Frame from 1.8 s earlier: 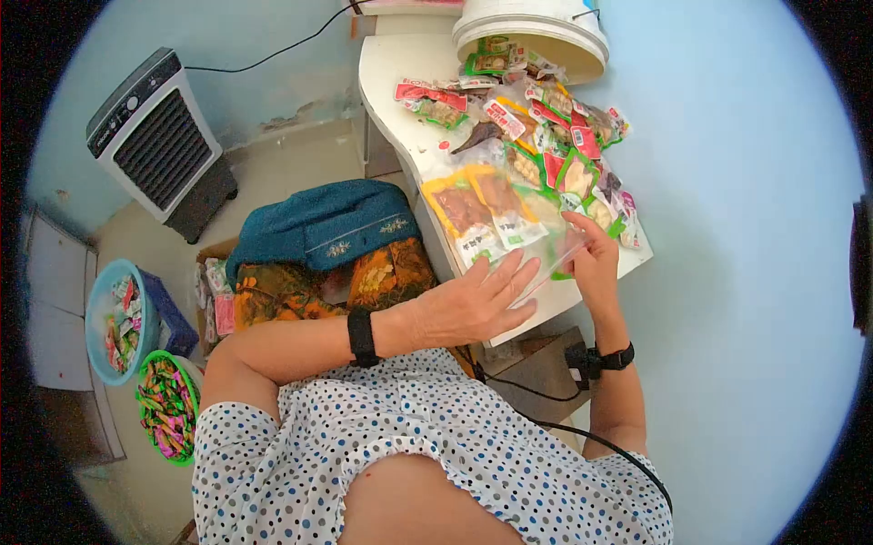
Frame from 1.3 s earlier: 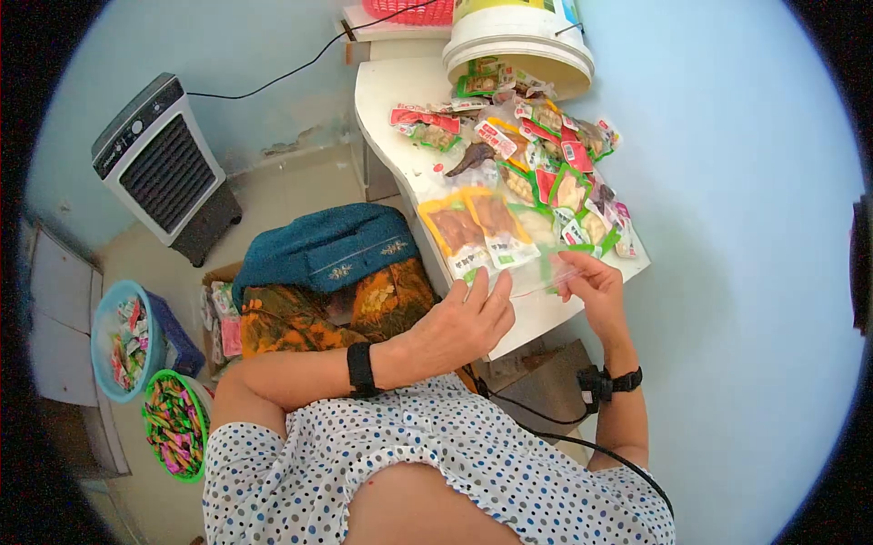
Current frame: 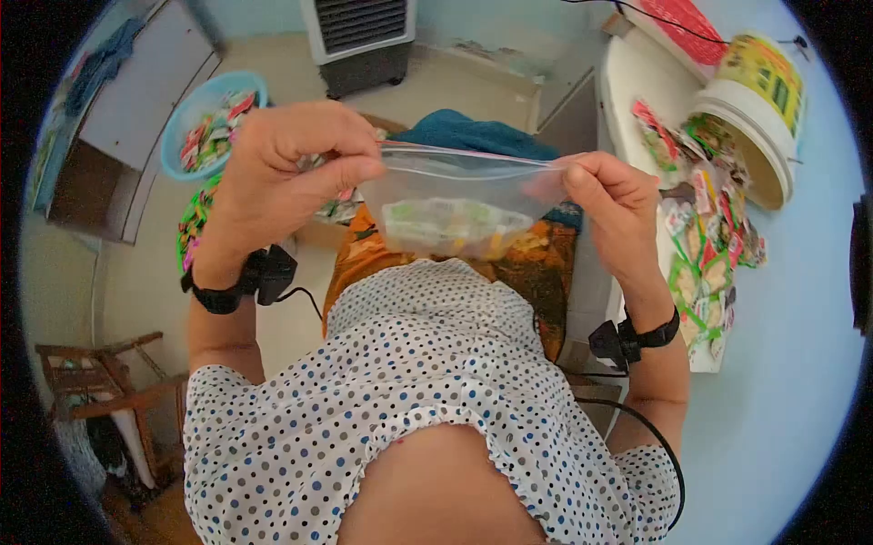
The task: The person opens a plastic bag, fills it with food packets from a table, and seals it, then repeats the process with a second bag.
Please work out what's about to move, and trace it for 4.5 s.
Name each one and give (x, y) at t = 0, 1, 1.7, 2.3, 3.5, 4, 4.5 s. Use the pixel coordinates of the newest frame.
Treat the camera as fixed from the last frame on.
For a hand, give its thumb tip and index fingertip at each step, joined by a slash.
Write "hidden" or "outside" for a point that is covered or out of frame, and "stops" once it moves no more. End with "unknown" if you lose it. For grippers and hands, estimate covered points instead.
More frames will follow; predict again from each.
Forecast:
clear zip bag with yellow food packets: (461, 204) (410, 222) (446, 238) (408, 252) (393, 189) (321, 179) (325, 183)
left hand: (363, 172)/(367, 163) (383, 224)/(380, 200) (422, 243)/(407, 239) (422, 220)/(422, 215) (401, 207)/(394, 194) (314, 185)/(312, 193) (324, 190)/(322, 195)
right hand: (566, 170)/(546, 174) (463, 194)/(456, 197) (452, 266)/(438, 248) (471, 270)/(458, 214) (410, 172)/(419, 172) (431, 169)/(429, 147) (431, 175)/(425, 155)

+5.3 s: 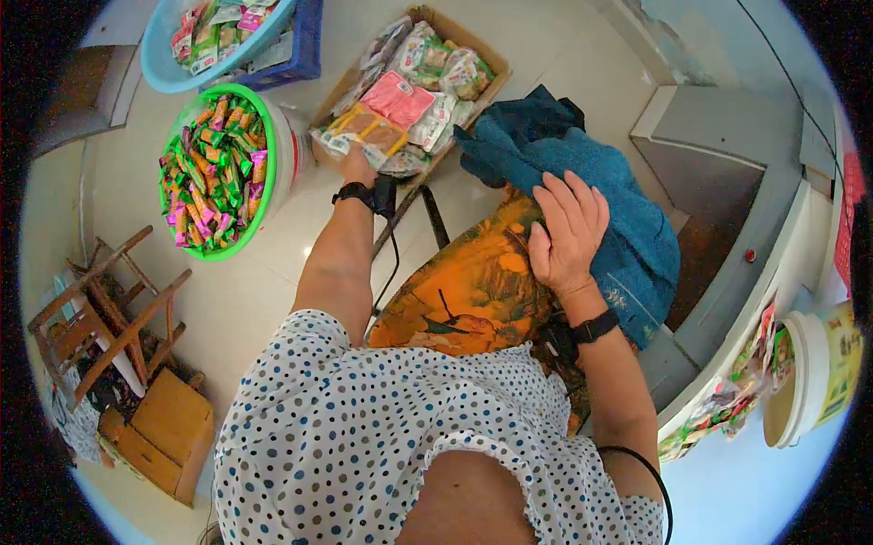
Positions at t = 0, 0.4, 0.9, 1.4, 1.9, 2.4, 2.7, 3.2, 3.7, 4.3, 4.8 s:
clear plastic zip bag: hidden hidden hidden hidden hidden (760, 329) (752, 322) (769, 366) (747, 430) (738, 403) (721, 419)
left hand: (354, 139)/(358, 138) (350, 132)/(341, 130) (374, 169)/(377, 153) (433, 172)/(430, 153) (602, 334)/(621, 316) (644, 416)/(663, 405) (645, 408)/(658, 399) (660, 386)/(672, 380) (714, 407)/(735, 358) (734, 379)/(733, 359) (723, 394)/(716, 374)
right hand: (536, 224)/(541, 190) (536, 226)/(541, 192) (531, 221)/(536, 190) (523, 219)/(529, 185) (736, 354)/(753, 337) (746, 315)/(758, 309) (745, 320)/(746, 317) (768, 407)/(770, 398) (772, 443)/(771, 433) (752, 401)/(754, 368) (766, 412)/(761, 396)

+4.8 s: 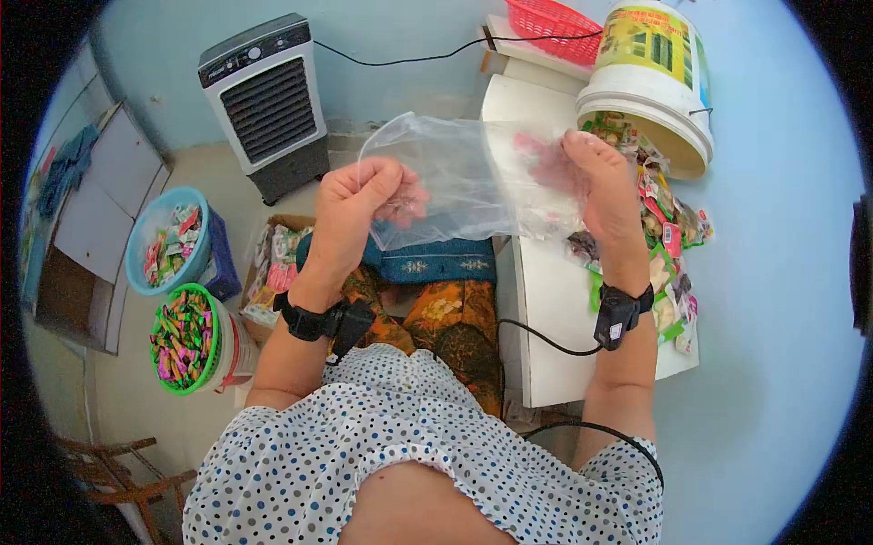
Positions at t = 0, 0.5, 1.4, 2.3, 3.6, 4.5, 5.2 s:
clear plastic zip bag: (471, 177) (452, 149) (423, 135) (496, 192) (439, 166) (466, 210) (619, 345)
left hand: (390, 162)/(412, 175) (358, 147)/(413, 131) (328, 156)/(367, 110) (353, 149)/(390, 151) (340, 145)/(349, 150) (446, 200)/(444, 173) (568, 284)/(579, 271)
right hand: (576, 132)/(555, 141) (565, 127)/(550, 124) (555, 149)/(548, 144) (603, 126)/(583, 132) (528, 147)/(528, 149) (496, 189)/(483, 179) (691, 381)/(701, 336)

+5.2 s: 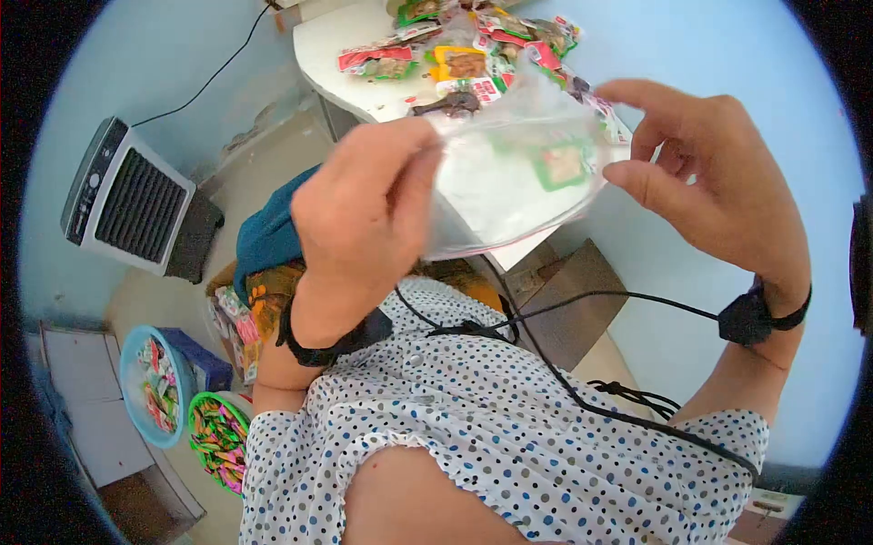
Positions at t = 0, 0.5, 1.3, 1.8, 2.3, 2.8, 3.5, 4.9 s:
clear plastic zip bag: (516, 170) (370, 99) (418, 143) (408, 153) (421, 174) (435, 175) (445, 182) (421, 179)
green-edged packet of pale food: (563, 163) (575, 168) (556, 178) (555, 213) (464, 193) (423, 191) (424, 190) (401, 192)
green-edged packet of pale food: (568, 129) (568, 129) (568, 129) (568, 129) (568, 129) (568, 129) (574, 131) (473, 176)
left hand: (419, 147)/(416, 126) (383, 112)/(378, 106) (466, 176)/(461, 169) (472, 187)/(468, 177) (496, 221)/(494, 210) (492, 217)/(491, 209) (489, 221)/(487, 215) (486, 223)/(487, 202)
right hand: (635, 163)/(613, 110) (609, 183)/(615, 167) (585, 178)/(589, 170) (592, 228)/(587, 204) (507, 233)/(494, 201) (526, 210)/(521, 215) (586, 156)/(588, 166) (509, 214)/(523, 170)

